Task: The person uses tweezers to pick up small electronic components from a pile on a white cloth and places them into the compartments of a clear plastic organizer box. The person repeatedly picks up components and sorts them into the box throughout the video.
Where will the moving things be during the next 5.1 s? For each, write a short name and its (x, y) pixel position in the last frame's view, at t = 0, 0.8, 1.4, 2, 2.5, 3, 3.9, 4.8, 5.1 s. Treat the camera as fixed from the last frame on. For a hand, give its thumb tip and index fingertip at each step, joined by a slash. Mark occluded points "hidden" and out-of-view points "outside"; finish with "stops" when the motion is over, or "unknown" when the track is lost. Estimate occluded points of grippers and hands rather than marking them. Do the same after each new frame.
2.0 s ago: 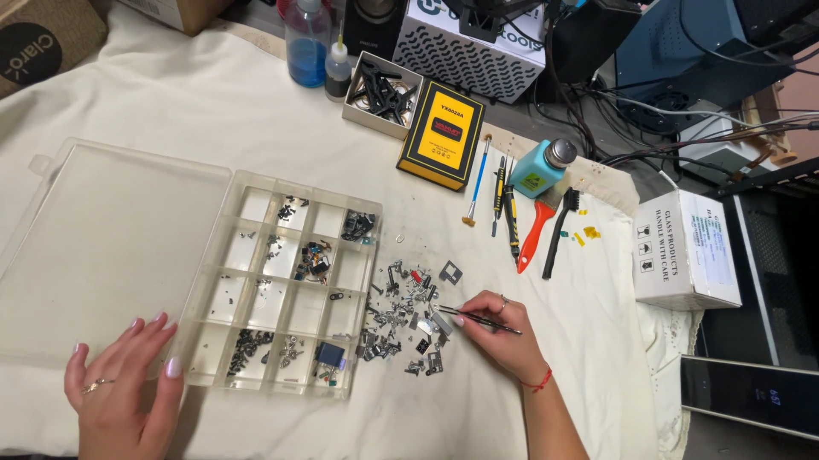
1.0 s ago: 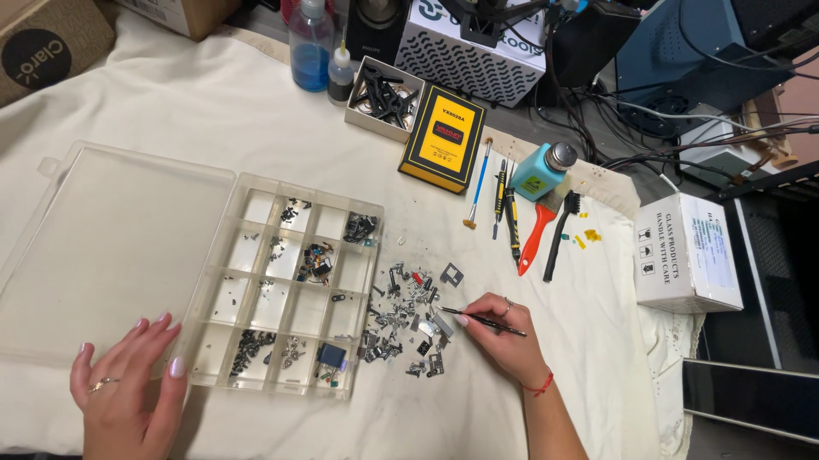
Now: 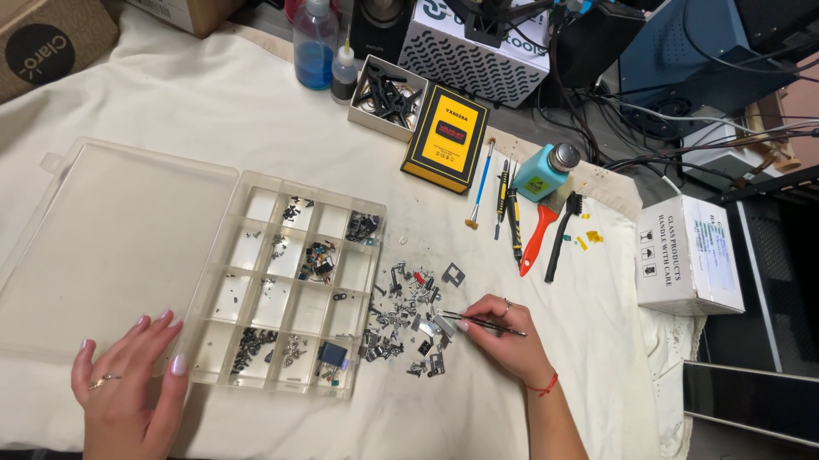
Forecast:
black tweezers: (486, 323) (486, 323) (484, 321) (488, 321) (420, 328) (360, 318) (299, 312) (290, 319) (287, 319)
tiny electronic component: hidden hidden hidden (441, 308) (363, 313) (293, 309) (251, 298) stops
right hand: (461, 324)/(464, 320) (462, 323)/(465, 317) (460, 320)/(462, 316) (461, 319)/(465, 317) (391, 327)/(394, 324) (327, 321)/(330, 316) (283, 316)/(284, 312) (275, 318)/(293, 326) (273, 319)/(290, 327)

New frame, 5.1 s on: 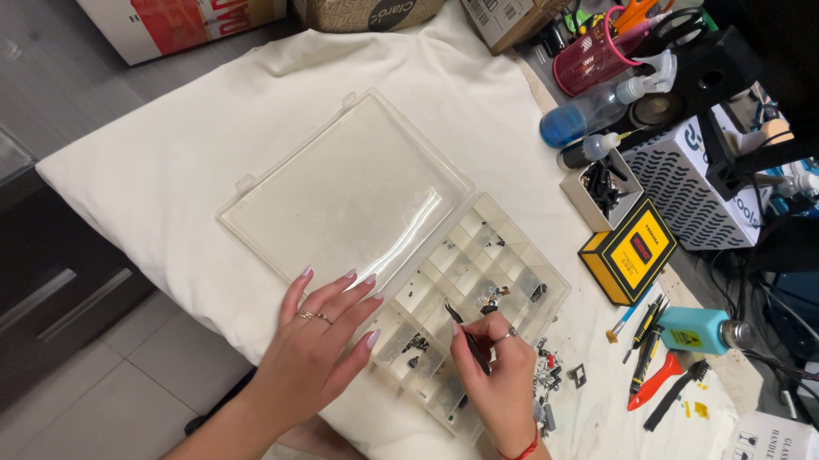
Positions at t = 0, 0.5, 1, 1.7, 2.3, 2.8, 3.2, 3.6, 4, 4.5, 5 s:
black tweezers: (468, 337) (470, 338) (461, 380) (509, 396) (595, 439) (586, 455) (587, 440) (584, 438) (593, 420) (587, 404) (581, 404)
left hand: (371, 336)/(380, 307) (371, 334)/(381, 307) (371, 332)/(382, 306) (373, 336)/(385, 306) (366, 339)/(380, 303) (355, 326)/(366, 299) (351, 326)/(368, 299) (352, 325)/(363, 297) (356, 329)/(368, 301) stops
right hand: (456, 330)/(466, 346) (459, 331)/(470, 347) (440, 366)/(453, 382) (491, 386)/(507, 391) (578, 436)/(585, 422) (570, 453)/(577, 441) (570, 437)/(576, 426) (567, 432)/(573, 426) (573, 415)/(577, 410) (569, 406)/(573, 398) (565, 405)/(570, 400)

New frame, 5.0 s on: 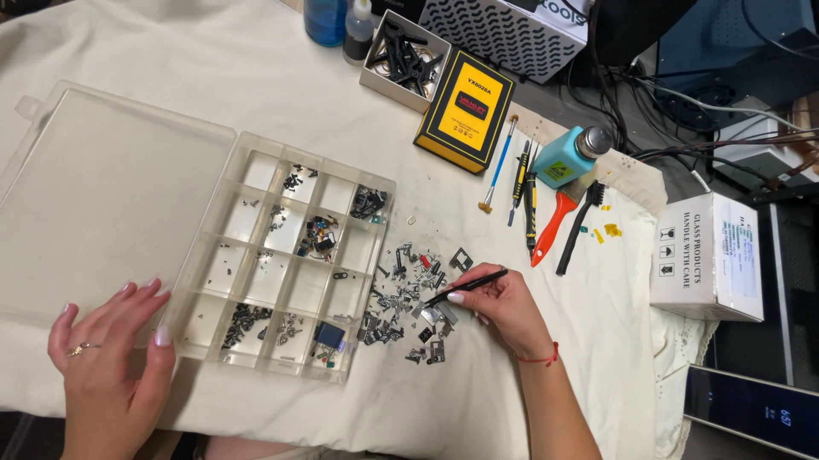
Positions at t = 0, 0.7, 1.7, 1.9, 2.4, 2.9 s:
black tweezers: (466, 286) (474, 286) (465, 265) (438, 244) (383, 233) (377, 236)
small gray metal piece: (418, 310) (421, 311) (404, 284) (379, 265) (337, 262) (337, 268)
right hand: (451, 295)/(456, 287) (459, 293)/(464, 287) (450, 269)/(454, 265) (425, 248)/(427, 244) (366, 244)/(370, 238) (358, 249)/(363, 244)

